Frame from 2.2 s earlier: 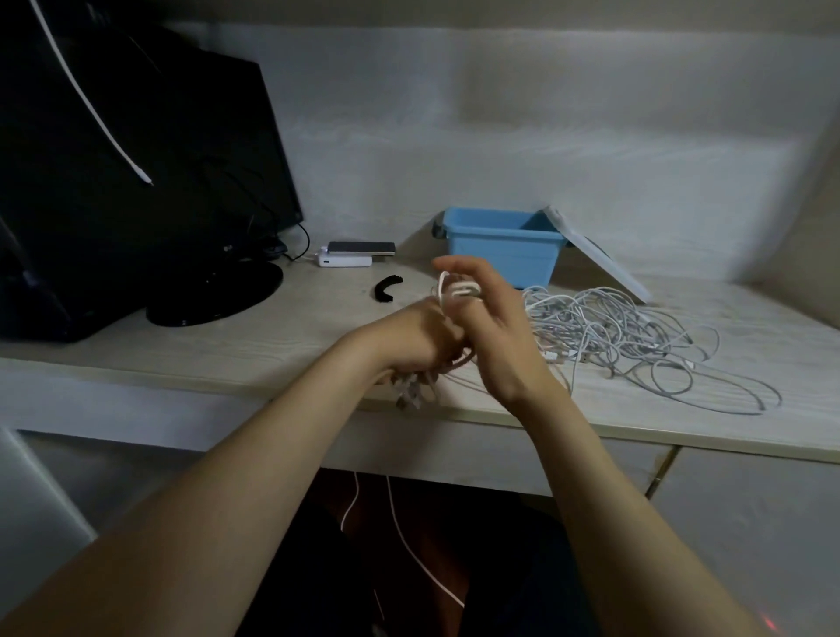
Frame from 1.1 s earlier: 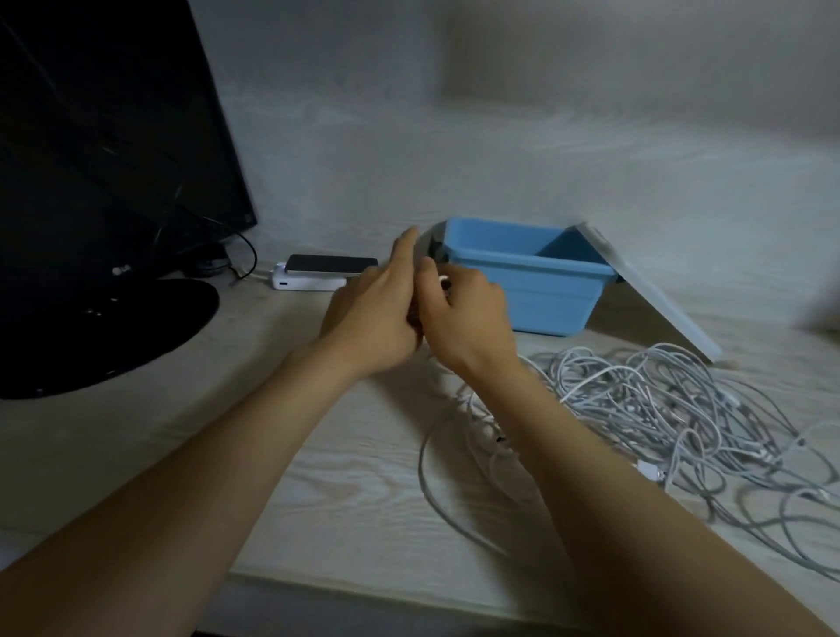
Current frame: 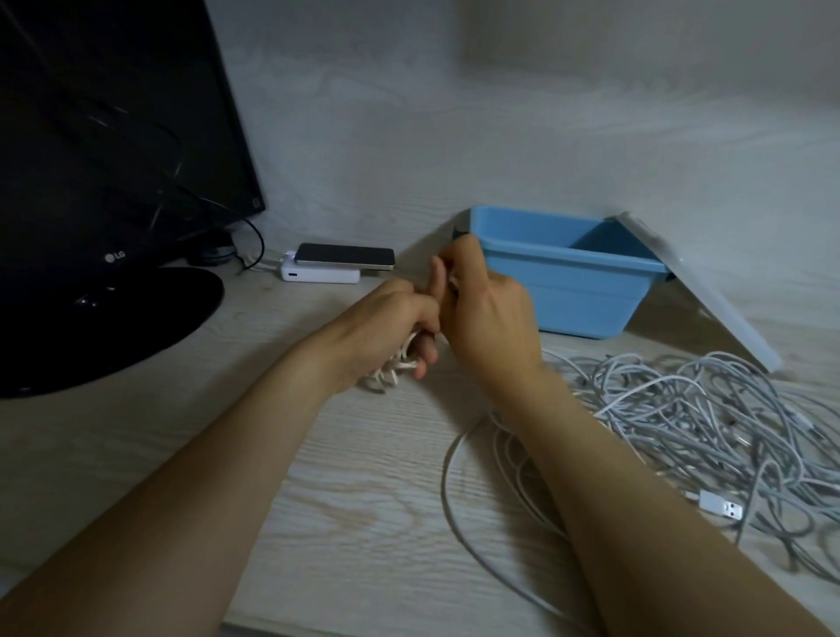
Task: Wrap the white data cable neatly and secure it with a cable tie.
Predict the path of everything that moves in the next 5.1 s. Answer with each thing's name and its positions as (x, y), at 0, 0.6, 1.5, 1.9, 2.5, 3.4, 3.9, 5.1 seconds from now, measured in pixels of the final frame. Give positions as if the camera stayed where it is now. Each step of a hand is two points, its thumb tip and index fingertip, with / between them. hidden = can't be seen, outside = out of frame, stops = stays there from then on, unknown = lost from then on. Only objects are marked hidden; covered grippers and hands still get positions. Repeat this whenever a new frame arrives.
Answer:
off-white data cable: (413, 339) (347, 297) (384, 307) (386, 309) (375, 307) (431, 336) (454, 325) (442, 286)
black cable tie: hidden (383, 313) (416, 279) (425, 284) (489, 258) (459, 254) hidden (425, 286)
black cable tie: hidden (382, 313) (412, 273) (419, 275) (409, 282) (342, 323) stops
left hand: (435, 328)/(438, 334) (365, 281)/(353, 287) (428, 288)/(430, 284) (429, 301)/(424, 304) (413, 301)/(399, 300) (443, 350)/(470, 347) (468, 358)/(464, 364) (435, 320)/(453, 327)
right hand: (437, 257)/(451, 263) (378, 356)/(366, 333) (427, 302)/(417, 312) (429, 304)/(430, 321) (493, 279)/(482, 271) (414, 290)/(446, 277) (480, 290)/(498, 320) (443, 289)/(435, 301)

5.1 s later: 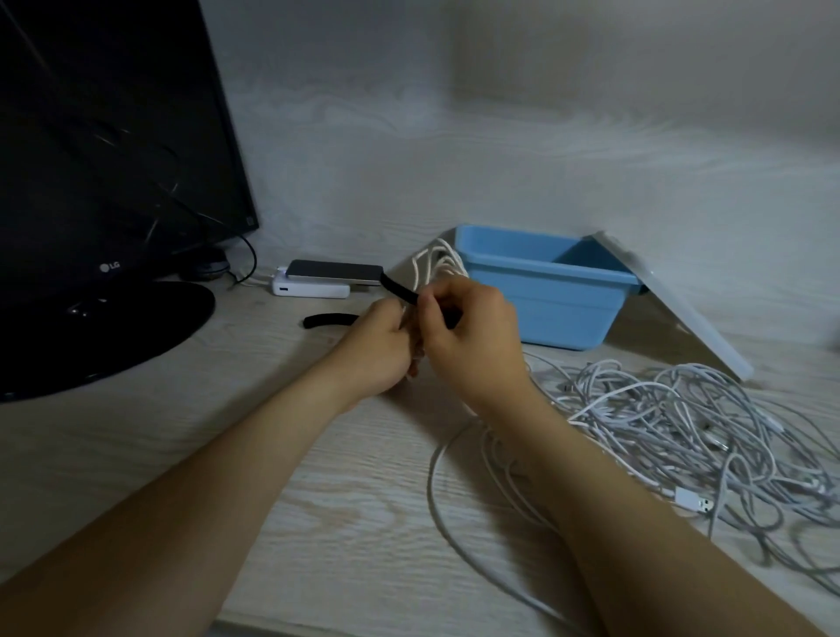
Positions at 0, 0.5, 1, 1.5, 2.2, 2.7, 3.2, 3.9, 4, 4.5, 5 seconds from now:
off-white data cable: (427, 296) (445, 295) (442, 292) (446, 304) (443, 338) (432, 330) (444, 330) (428, 332) (423, 332) (412, 335) (410, 332)
black cable tie: (411, 296) (405, 291) (399, 280) (414, 283) (442, 310) (440, 306) (455, 315) (440, 314) (433, 319) (416, 320) (420, 320)
left hand: (420, 329)/(438, 336) (421, 329)/(443, 318) (407, 279)/(432, 307) (415, 270)/(441, 294) (445, 324)/(443, 348) (445, 326)/(423, 304) (455, 341)/(462, 314) (440, 329)/(421, 322) (436, 330)/(415, 319) (390, 275)/(402, 310) (396, 269)/(396, 303)
right hand: (428, 297)/(420, 308) (419, 297)/(414, 326) (419, 294)/(425, 323) (438, 310)/(448, 314) (454, 301)/(459, 283) (454, 294)/(455, 294) (469, 287)/(469, 289) (442, 304)/(442, 303) (439, 307)/(439, 307) (414, 324)/(410, 312) (400, 329)/(409, 335)

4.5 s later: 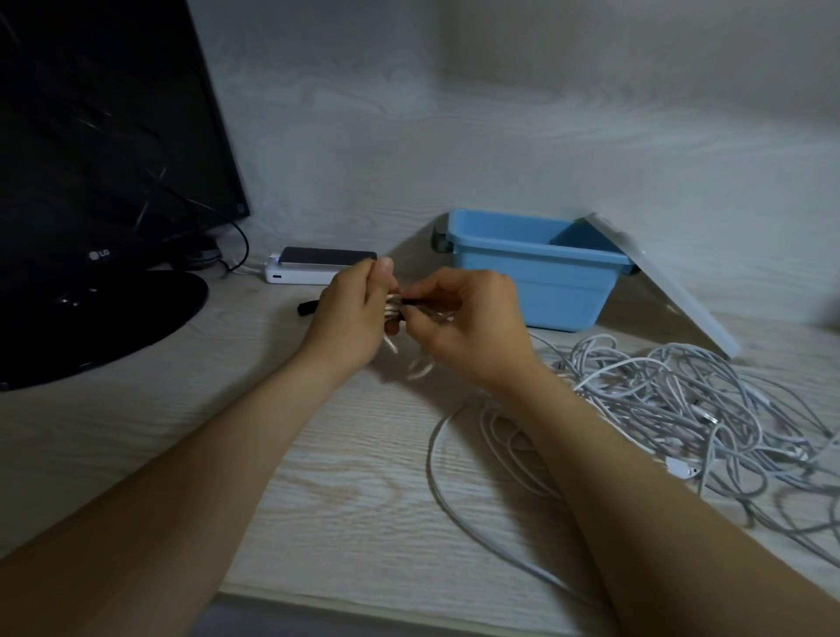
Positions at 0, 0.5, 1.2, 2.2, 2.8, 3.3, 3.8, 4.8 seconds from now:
off-white data cable: (407, 318) (405, 314) (504, 189) (544, 239) stops
black cable tie: (411, 302) (414, 302) (529, 184) hidden hidden hidden hidden hidden
white data cable: hidden hidden hidden (461, 337) (531, 259) (474, 279) (434, 300) (423, 289)
left hand: (384, 258)/(397, 294) (390, 252)/(391, 286) (456, 313)/(471, 280) (439, 334)/(448, 327) (475, 349)/(474, 337) (516, 300)/(509, 274) (397, 253)/(422, 276) (429, 264)/(436, 285)
right hand: (409, 307)/(405, 295) (395, 311)/(405, 318) (524, 185)/(529, 176) (472, 338)/(500, 319) (534, 269)/(515, 273) (516, 302)/(517, 254) (505, 334)/(497, 271) (536, 325)/(537, 324)

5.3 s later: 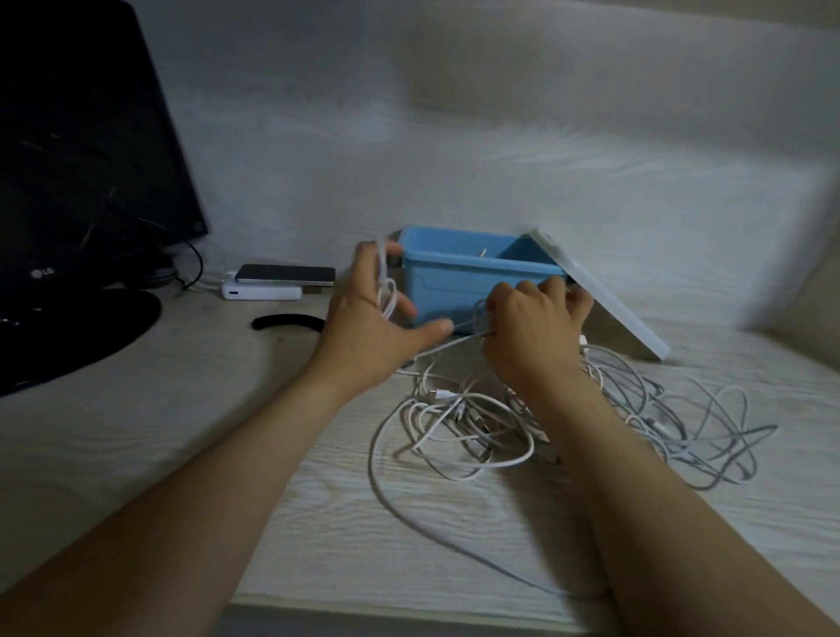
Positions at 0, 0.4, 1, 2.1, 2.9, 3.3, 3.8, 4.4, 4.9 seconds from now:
white data cable: (387, 296) (398, 293) (369, 299) (377, 313) (375, 314) (356, 336) outside outside outside
tangled pile of white cables: (577, 405) (575, 403) (559, 406) (586, 409) stops
left hand: (447, 325)/(406, 262) (415, 298)/(408, 330) (395, 293)/(380, 297) (382, 267)/(398, 275) (389, 274)/(389, 299) (378, 304)/(396, 339) outside/(415, 589) (371, 462)/(405, 448) (299, 372)/(336, 309)
right hand: (503, 327)/(499, 313) (479, 307)/(478, 305) (466, 326)/(469, 322) (455, 298)/(460, 305) (461, 251)/(448, 241) (458, 274)/(434, 261) (402, 437)/(381, 424) (491, 421)/(426, 373) (501, 379)/(471, 334)

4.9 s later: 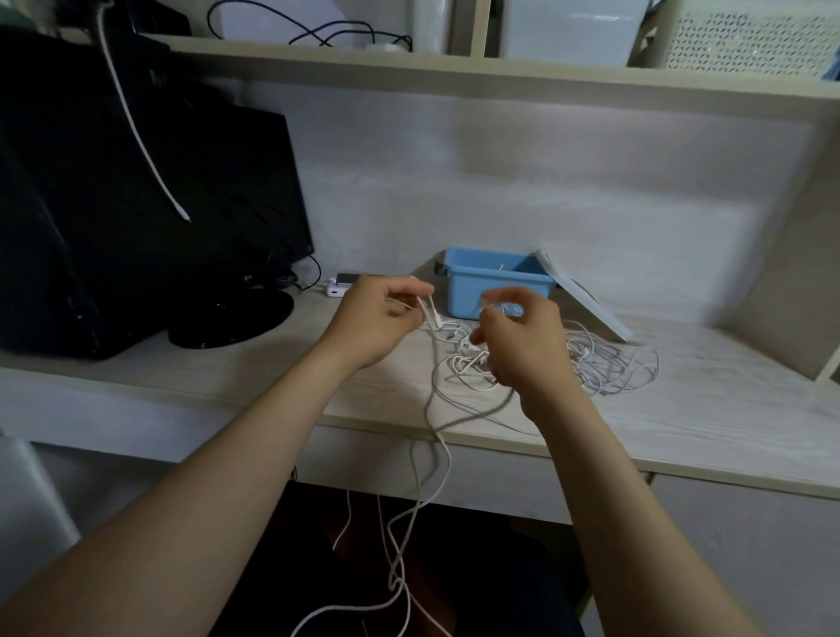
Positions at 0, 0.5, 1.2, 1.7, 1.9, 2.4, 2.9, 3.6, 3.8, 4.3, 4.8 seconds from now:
white data cable: (433, 420) (419, 380) (460, 377) (470, 369) (470, 369) (436, 330) (440, 371) (438, 344) (424, 338) (446, 356) (439, 373)
left hand: (418, 316)/(432, 293) (411, 270)/(398, 298) (417, 313)/(448, 300) (459, 344)/(492, 317) (460, 308)/(487, 305) (406, 266)/(420, 280) (443, 311)/(445, 339) (456, 272)/(457, 290) (439, 271)/(443, 288) (448, 326)/(450, 349) (453, 322)/(441, 335)
right hand: (492, 314)/(483, 301) (400, 386)/(406, 369) (447, 312)/(436, 340) (453, 295)/(457, 329) (457, 280)/(483, 304) (440, 318)/(431, 330) (456, 315)/(446, 336) (414, 398)/(419, 435) (433, 471)/(415, 455) (441, 367)/(453, 343) (483, 309)/(460, 351)

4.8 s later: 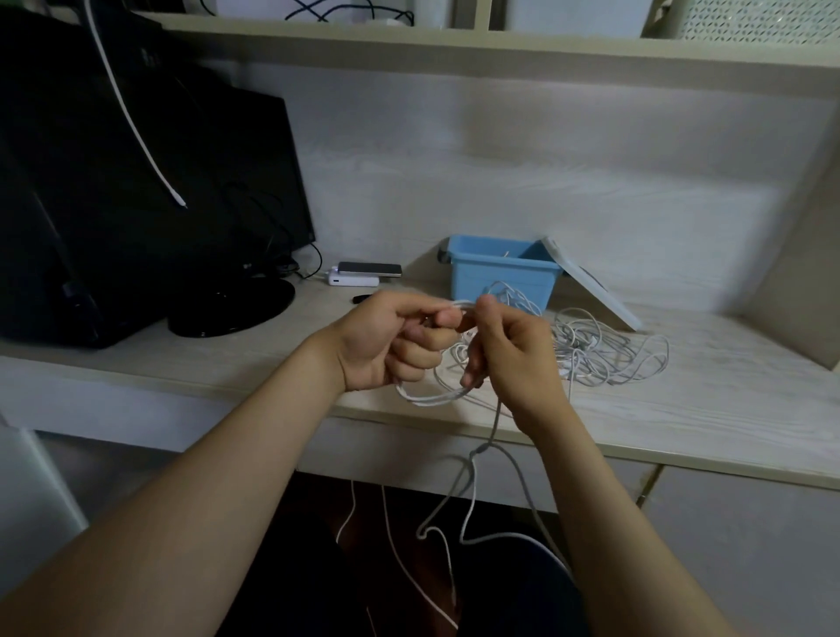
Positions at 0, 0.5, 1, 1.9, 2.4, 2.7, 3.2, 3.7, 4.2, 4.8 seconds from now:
white data cable: (440, 361) (432, 319) (409, 330) (447, 346) (439, 367) (444, 318) (425, 342) (354, 305) (417, 357) (446, 343)
left hand: (453, 309)/(441, 322) (442, 266)/(445, 282) (419, 276)/(428, 289) (450, 332)/(424, 342) (448, 312)/(436, 319) (446, 270)/(430, 279) (435, 297)/(427, 311) (393, 295)/(389, 278) (426, 325)/(431, 346) (423, 345)/(398, 345)
right hand: (486, 295)/(461, 339) (447, 346)/(422, 394) (399, 405)/(401, 420) (440, 340)/(440, 319) (498, 297)/(456, 349) (463, 336)/(417, 364) (400, 417)/(395, 427) (466, 466)/(446, 462) (462, 358)/(445, 354) (470, 346)/(473, 336)

